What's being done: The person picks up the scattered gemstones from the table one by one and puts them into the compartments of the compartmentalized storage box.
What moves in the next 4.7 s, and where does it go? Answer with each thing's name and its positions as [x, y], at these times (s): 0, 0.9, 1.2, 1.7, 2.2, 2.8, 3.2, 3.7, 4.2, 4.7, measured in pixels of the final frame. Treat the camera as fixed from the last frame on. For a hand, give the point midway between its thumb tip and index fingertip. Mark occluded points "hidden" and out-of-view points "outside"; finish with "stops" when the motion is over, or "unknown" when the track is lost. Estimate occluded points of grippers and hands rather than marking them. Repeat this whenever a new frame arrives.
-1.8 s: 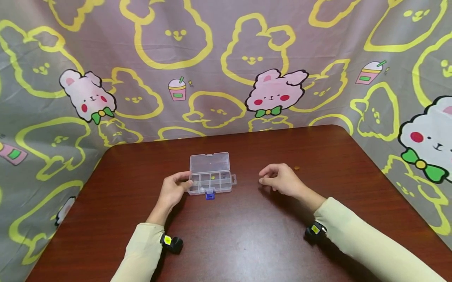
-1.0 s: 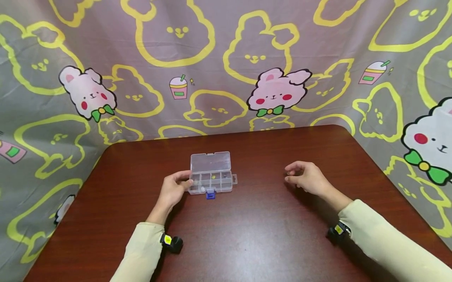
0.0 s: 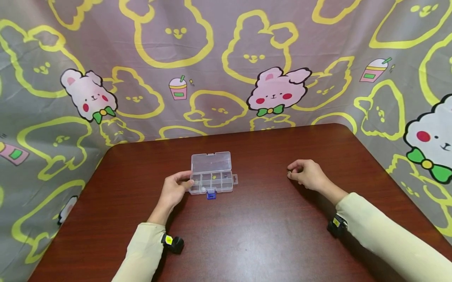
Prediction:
small dark gemstone: [290, 172] [290, 172] [289, 172] [289, 174] [289, 174] [287, 175] [283, 175] [274, 176] [265, 177] [255, 178]
right hand: [289, 173] [289, 175] [289, 175] [289, 176] [290, 175] [288, 176] [284, 178] [275, 179] [266, 180] [256, 181]

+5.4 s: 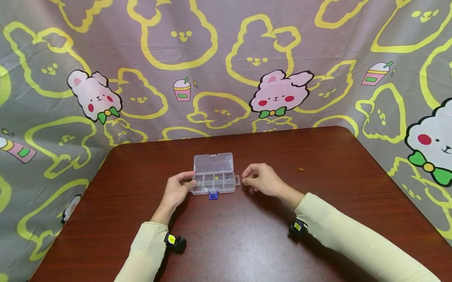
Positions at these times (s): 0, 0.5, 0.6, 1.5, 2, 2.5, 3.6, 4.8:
right hand: [243, 181] [233, 181] [231, 181] [216, 183] [216, 183] [224, 182] [274, 181] [302, 172]

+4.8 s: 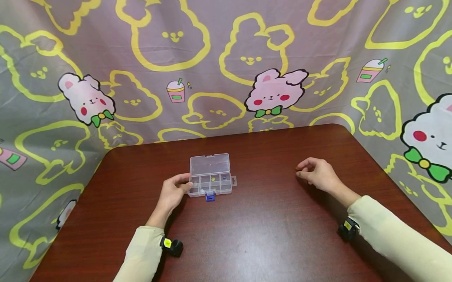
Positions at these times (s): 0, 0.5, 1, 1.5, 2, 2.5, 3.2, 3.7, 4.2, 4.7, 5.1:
small orange gemstone: [297, 168] [298, 168] [297, 169] [297, 168] [296, 168] [286, 170] [263, 175] [246, 176] [230, 180] [224, 182] [224, 182]
right hand: [299, 171] [298, 170] [297, 170] [297, 170] [296, 169] [286, 171] [262, 176] [245, 179] [230, 182] [224, 184] [223, 184]

